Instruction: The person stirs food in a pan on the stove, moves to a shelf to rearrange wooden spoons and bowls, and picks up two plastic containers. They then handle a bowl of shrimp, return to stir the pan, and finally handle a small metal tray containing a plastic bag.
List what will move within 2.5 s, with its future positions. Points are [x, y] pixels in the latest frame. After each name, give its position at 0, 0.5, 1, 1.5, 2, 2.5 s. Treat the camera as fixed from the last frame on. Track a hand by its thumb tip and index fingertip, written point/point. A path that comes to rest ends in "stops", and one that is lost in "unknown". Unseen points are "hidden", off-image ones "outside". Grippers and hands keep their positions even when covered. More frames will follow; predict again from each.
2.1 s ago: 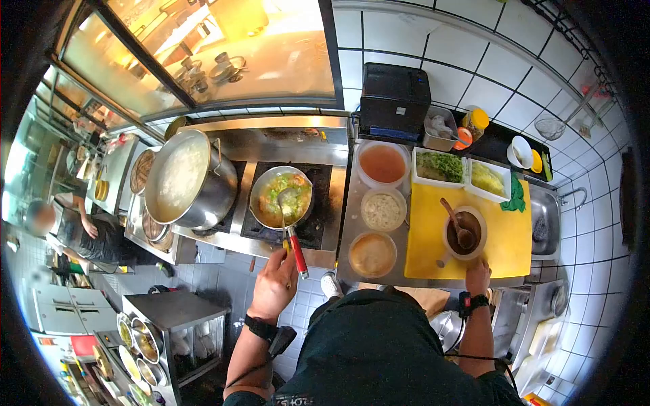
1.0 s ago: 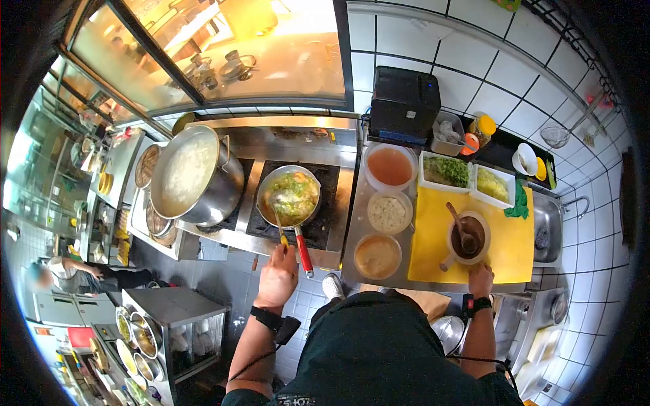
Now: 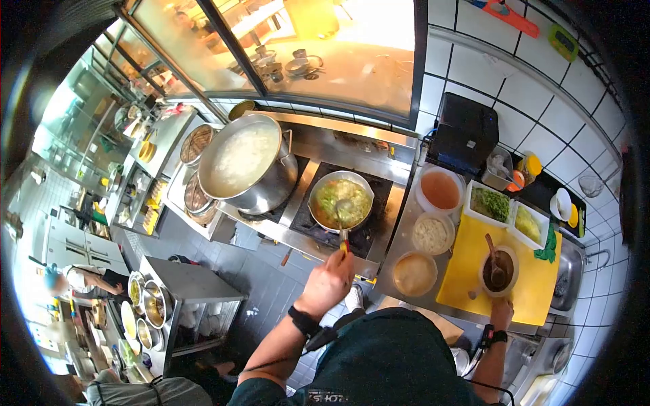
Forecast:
metal ladle with yellow handle: [341, 223] [340, 208] [346, 225] [343, 222] [346, 203] [348, 230]
left hand: [350, 268]/[351, 259] [347, 254]/[346, 240] [342, 268]/[345, 256] [344, 267]/[346, 254] [344, 248]/[347, 234] [328, 261]/[333, 252]

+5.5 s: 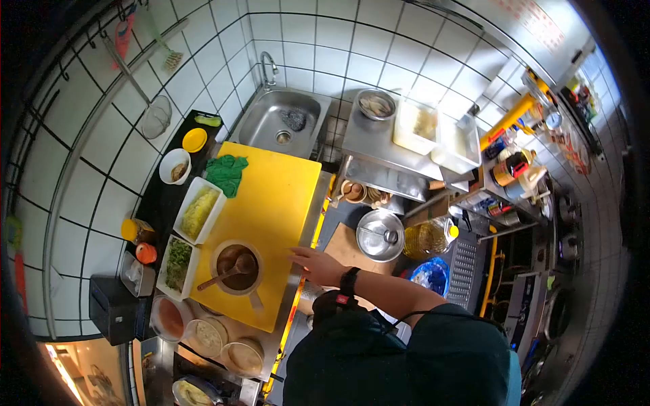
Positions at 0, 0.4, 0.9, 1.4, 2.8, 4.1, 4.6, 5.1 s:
left hand: [233, 404]/[211, 405] [286, 381]/[269, 371] [309, 367]/[297, 354] [322, 295]/[307, 280] [339, 301]/[318, 299] [337, 303]/[317, 301] [336, 304]/[317, 302] [332, 306]/[315, 303]
right hand: [300, 272]/[289, 256] [382, 312]/[384, 297] [409, 313]/[414, 307] [410, 261]/[405, 262] [379, 192]/[384, 192] [356, 205]/[359, 204] [364, 200]/[362, 203] [390, 206]/[386, 209]

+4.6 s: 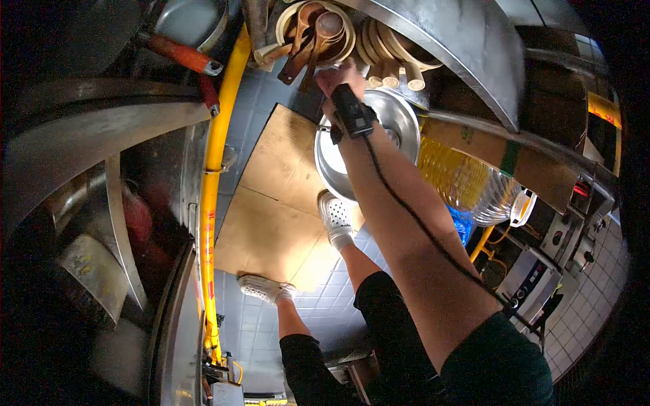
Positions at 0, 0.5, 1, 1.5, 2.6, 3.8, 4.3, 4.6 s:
bunch of wooden spoons: [308, 46] [308, 46] [308, 46] [308, 46] [334, 64] [443, 75] stops
single beige clay pot with handle: [316, 33] [316, 33] [316, 33] [316, 33] [325, 48] [405, 43] stops
stack of beige clay pots holding wooden spoons: hidden hidden hidden hidden [347, 7] [347, 7] [325, 0] [333, 8]
left hand: [278, 268]/[244, 274] [272, 271]/[243, 276] [243, 330]/[237, 293] [243, 138]/[267, 125] [292, 82]/[296, 89] [318, 13]/[322, 19] [301, 2]/outside [321, 17]/[319, 8]
right hand: [342, 61]/[336, 66] [418, 96]/[402, 96] [410, 137]/[395, 138] [471, 334]/[454, 322] [445, 71]/[444, 57] [419, 99]/[419, 88] [380, 72]/[371, 65] [382, 71]/[374, 63]

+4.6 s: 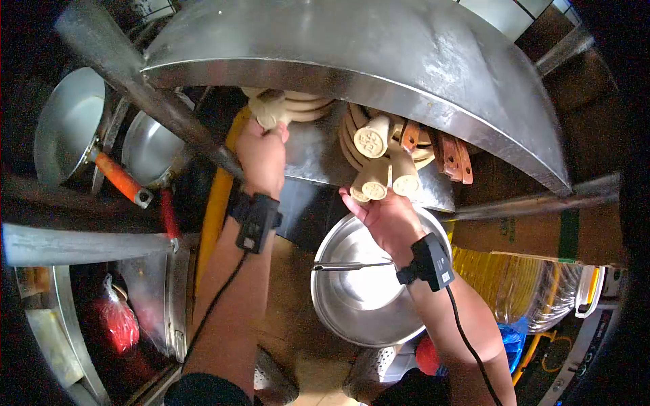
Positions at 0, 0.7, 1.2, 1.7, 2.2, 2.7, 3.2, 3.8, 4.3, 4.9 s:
single beige clay pot with handle: [390, 126] [390, 122] [397, 121] [378, 116] hidden hidden hidden hidden hidden hidden
stack of beige clay pots: [386, 152] [386, 150] [390, 137] [378, 123] [359, 111] hidden hidden hidden hidden hidden
stack of beige clay pots holding wooden spoons: [291, 106] [271, 141] [273, 147] [283, 146] [267, 147] [262, 135] [281, 135] [282, 145] [291, 178] [291, 178]
left hand: [285, 122]/[282, 111] [259, 210]/[250, 196] [250, 220]/[240, 206] [242, 223]/[233, 206] [239, 225]/[229, 209] [229, 210]/[226, 198] [237, 194]/[231, 181] [236, 195]/[225, 175] [223, 236]/[204, 217] [221, 256]/[131, 171]
right hand: [376, 178]/[366, 169] [398, 179]/[406, 154] [374, 143]/[416, 119] [359, 124]/[411, 120] [360, 108]/[371, 95] [329, 97]/[330, 89] [364, 139]/[358, 130] [323, 172]/[329, 170] [306, 270]/[269, 255] [400, 323]/[421, 237]

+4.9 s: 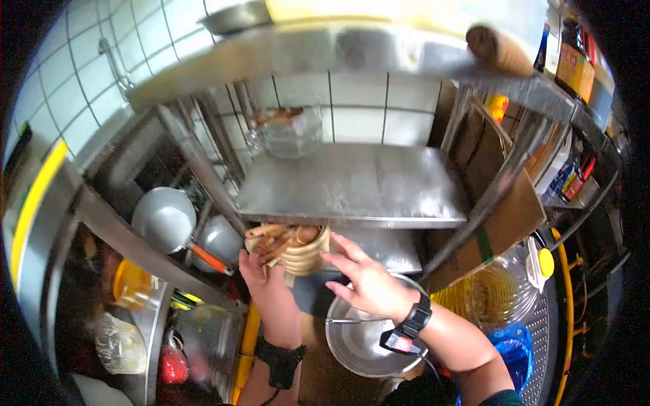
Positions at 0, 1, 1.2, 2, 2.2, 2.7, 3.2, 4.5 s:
plastic container of rice: [330, 10] outside outside outside outside [108, 22] [121, 49] [183, 4]
cleaver with wooden handle: [508, 56] [508, 56] [508, 56] [508, 56] [508, 56] [508, 56] [508, 56] [598, 124]
left hand: [281, 263]/[248, 246] outside outside outside unknown
right hand: [334, 285]/[327, 253] [453, 331]/[454, 300] [455, 324]/[453, 290] [451, 218]/[411, 140] [487, 183]/[413, 139] [351, 194]/[295, 144] [377, 283]/[354, 196] unknown

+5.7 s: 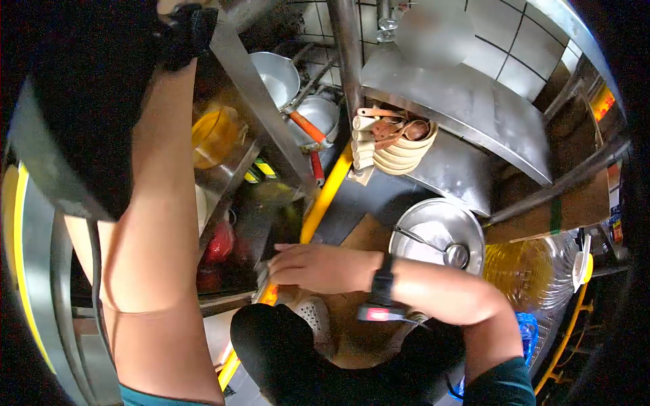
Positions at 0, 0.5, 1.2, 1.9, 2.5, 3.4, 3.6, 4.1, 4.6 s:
plastic container of rice: hidden outside hidden hidden outside hidden hidden hidden [71, 22]
cleaver with wooden handle: [263, 276] [261, 205] hidden hidden hidden hidden hidden hidden hidden
right hand: [284, 284]/[270, 279] [247, 262]/[230, 251] unknown

